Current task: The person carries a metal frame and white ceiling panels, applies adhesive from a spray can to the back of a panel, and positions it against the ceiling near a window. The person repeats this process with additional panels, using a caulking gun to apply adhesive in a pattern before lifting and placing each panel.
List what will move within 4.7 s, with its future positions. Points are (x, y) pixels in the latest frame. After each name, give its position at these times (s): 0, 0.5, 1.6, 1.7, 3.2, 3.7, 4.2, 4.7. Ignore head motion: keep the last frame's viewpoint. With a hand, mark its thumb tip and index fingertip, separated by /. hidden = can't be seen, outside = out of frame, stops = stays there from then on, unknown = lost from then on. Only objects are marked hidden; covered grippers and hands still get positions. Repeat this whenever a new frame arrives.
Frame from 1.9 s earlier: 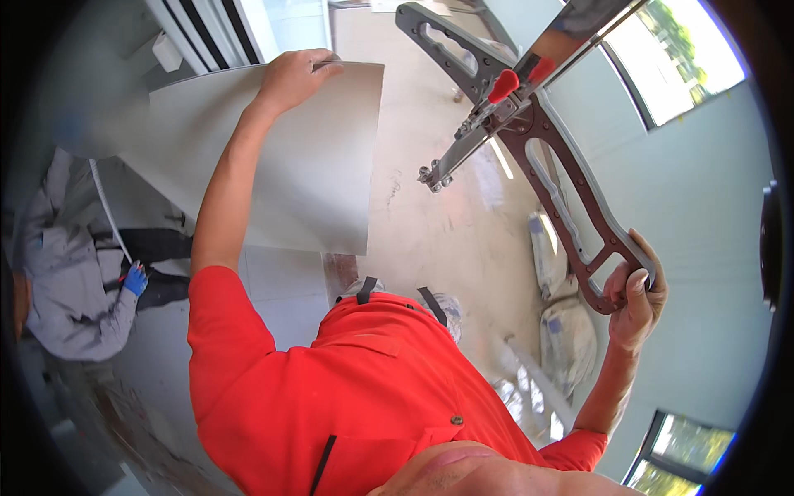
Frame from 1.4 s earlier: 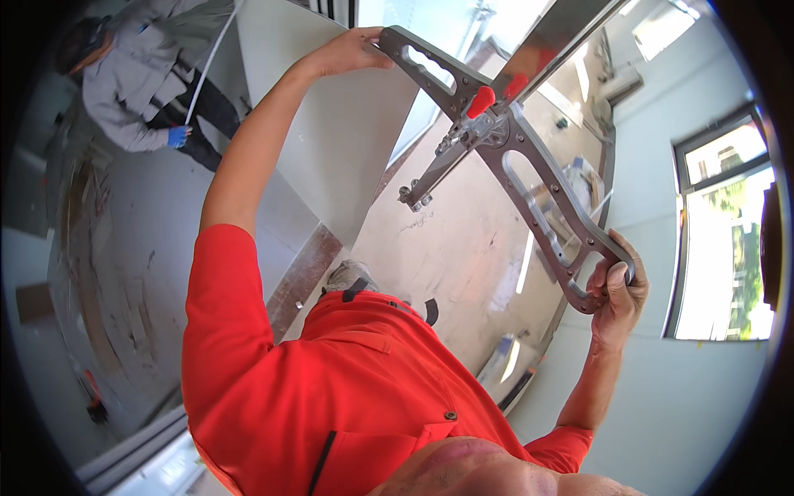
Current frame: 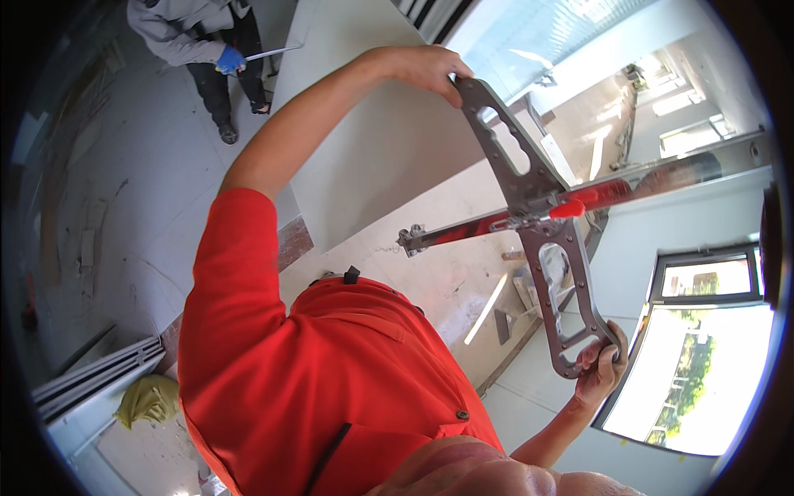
metal T-shaped cutter frame with red handles: (541, 211) (549, 205) (519, 184) (518, 184) (504, 185) (458, 97) (485, 157) (413, 3)
large white ceiling panel: (372, 139) (345, 157) (407, 167) (407, 165) (355, 116) (340, 66) (335, 61) (328, 24)
left hand: (452, 104)/(461, 89) (458, 101)/(463, 89) (417, 72)/(419, 57) (416, 69)/(419, 53) outside outside outside outside
right hand: (615, 346)/(609, 322) (617, 345)/(611, 319) (584, 355)/(577, 331) (581, 354)/(575, 335) (554, 342)/(550, 357) (542, 236)/(538, 272) (517, 217)/(517, 224) (474, 56)/(472, 53)

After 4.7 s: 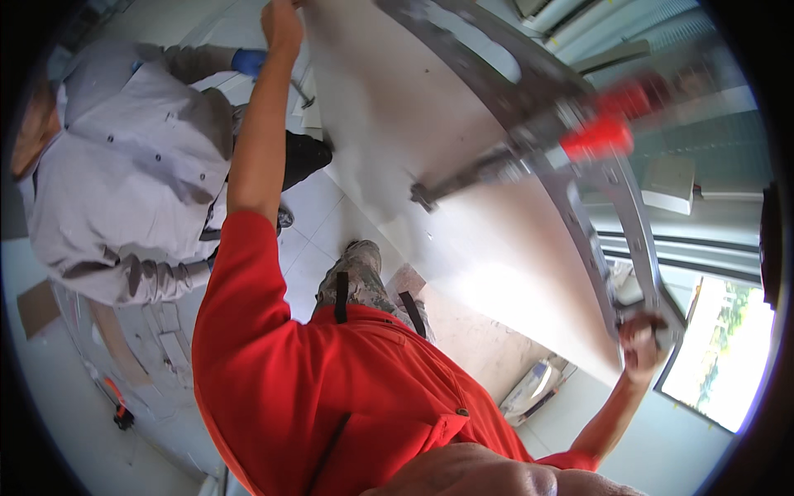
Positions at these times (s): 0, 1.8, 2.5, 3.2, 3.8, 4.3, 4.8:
metal T-shaped cutter frame with red handles: (556, 130) outside hidden outside (244, 417) (248, 413) (259, 419)
large white ceiling panel: (447, 174) (438, 153) (439, 147) (425, 223) stops
left hand: outside (594, 325)/(597, 315) (598, 312)/(618, 301) (391, 437)/(378, 428) (429, 461)/(432, 459) (417, 458)/(424, 450) (398, 462)/(408, 453)
right hand: (636, 338)/(635, 331) outside unknown

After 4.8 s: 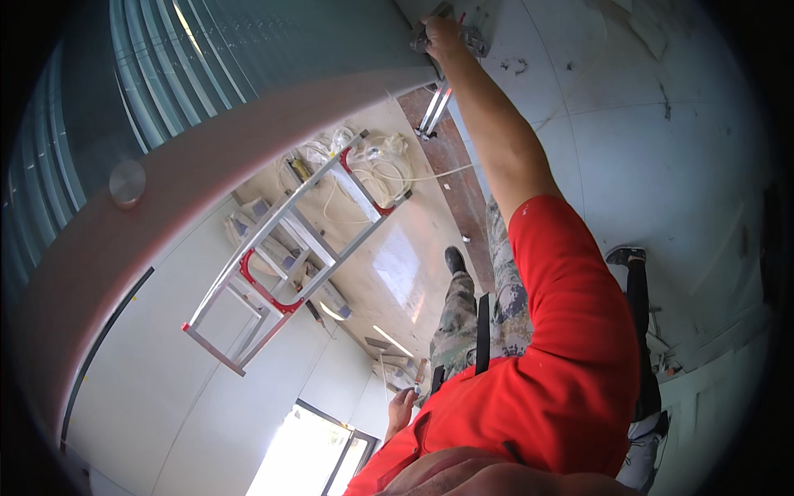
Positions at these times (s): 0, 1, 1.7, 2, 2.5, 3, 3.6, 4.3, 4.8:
large white ceiling panel: (533, 374) (533, 374) (533, 374) (533, 374) (533, 374) (523, 373) (533, 352) (535, 349) (555, 334)
left hand: (412, 392)/(415, 390) (374, 334)/(375, 329) (360, 300)/(361, 289) (392, 257)/(397, 252) (454, 240)/(444, 237) (439, 290)/(438, 277) (470, 308)/(469, 296) (560, 414)/(557, 425) (565, 416)/(566, 419)
right hand: (422, 15)/(426, 14) (445, 137)/(448, 131) (398, 294)/(419, 267) (436, 348)/(438, 341) (424, 394)/(435, 387) (463, 427)/(462, 435) (475, 415)/(477, 414) (475, 411)/(480, 412) (494, 416)/(494, 414)

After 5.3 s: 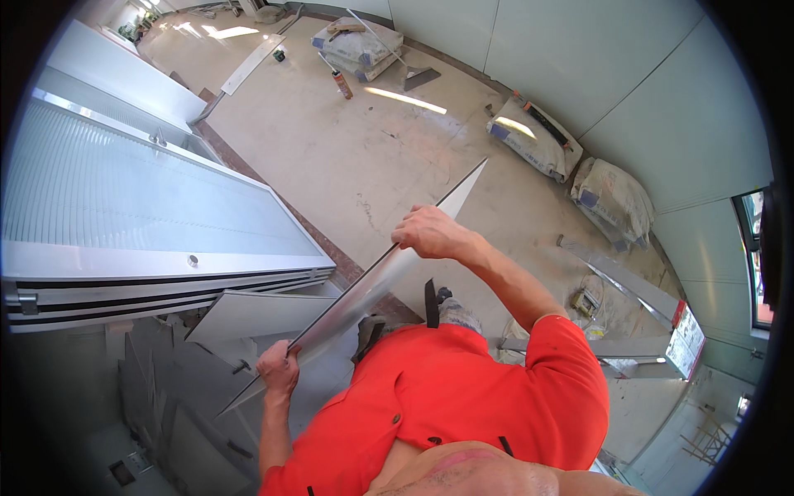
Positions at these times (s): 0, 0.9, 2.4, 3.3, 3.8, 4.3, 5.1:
large white ceiling panel: (354, 298) (478, 186) (382, 69) (347, 76) (336, 88) (317, 108) (320, 105)
left hand: (296, 348)/(291, 350) (444, 209)/(430, 213) (332, 20)/(329, 17) (291, 30)/(290, 30) stops
right hand: (406, 243)/(407, 244) (549, 123)/(549, 123) (432, 11)/(430, 8) (358, 17)/(358, 16) (355, 14)/(357, 14) (357, 29)/(357, 24) (342, 29)/(347, 36)

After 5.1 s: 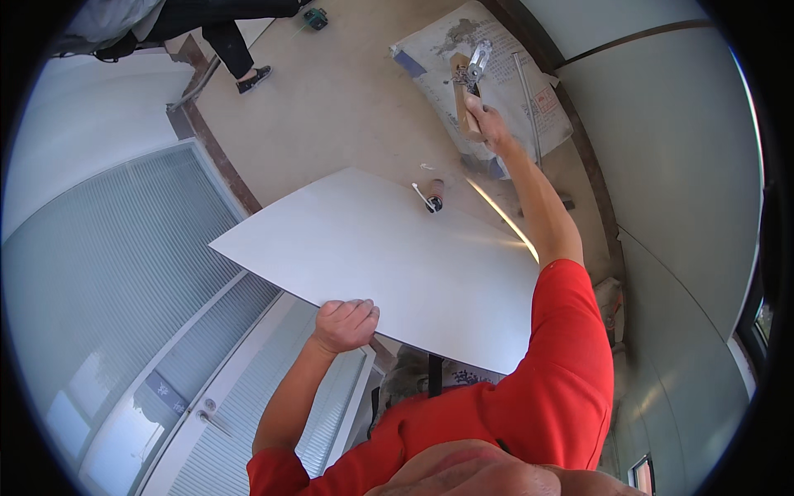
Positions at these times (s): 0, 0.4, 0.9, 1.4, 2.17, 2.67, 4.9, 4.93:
large white ceiling panel: (391, 267) (390, 302) (355, 289) (352, 287) (385, 284) (444, 293) (504, 346) (504, 350)
wooden hand plane: (466, 95) (462, 160) (247, 243) (232, 226) (340, 284) (421, 321) (633, 419) (632, 419)
left hand: (368, 311)/(372, 312) (360, 308)/(355, 309) (265, 234)/(255, 206) (259, 214)/(255, 191) (251, 211)/(247, 191) (228, 226)/(224, 205) (379, 333)/(368, 313) (382, 339)/(371, 318)
right hand: (469, 100)/(471, 105) (501, 202)/(460, 184) (279, 285)/(282, 241) (232, 241)/(227, 207) (395, 325)/(394, 283) (467, 357)/(476, 321) (623, 424)/(634, 409) (621, 424)/(633, 408)

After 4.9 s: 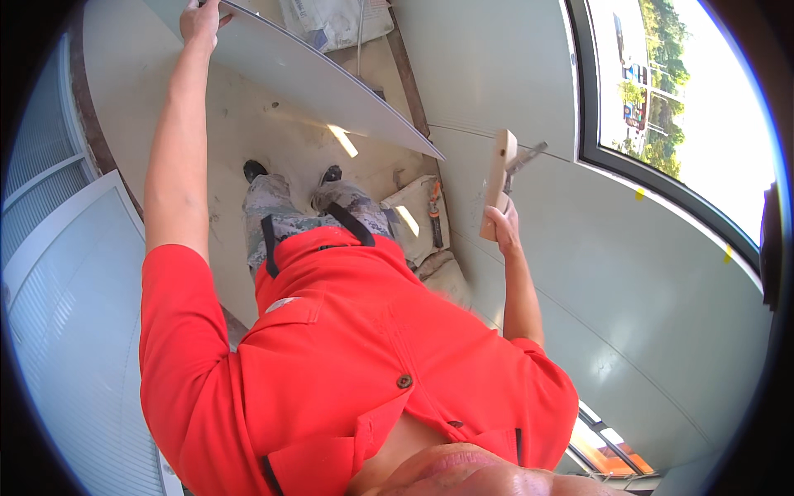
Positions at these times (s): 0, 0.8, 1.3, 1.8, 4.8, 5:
large white ceiling panel: (304, 84) (272, 64) (281, 82) (268, 58) outside outside
wooden hand plane: (500, 184) (430, 130) (489, 170) (369, 44) outside outside
left hand: outside (192, 1)/(182, 7) (180, 20)/(175, 21) (189, 19)/(185, 22) unknown
right hand: (490, 209)/(494, 196) (450, 175)/(449, 146) (478, 198)/(481, 188) (362, 81)/(370, 83) (334, 44)/(349, 53) outside

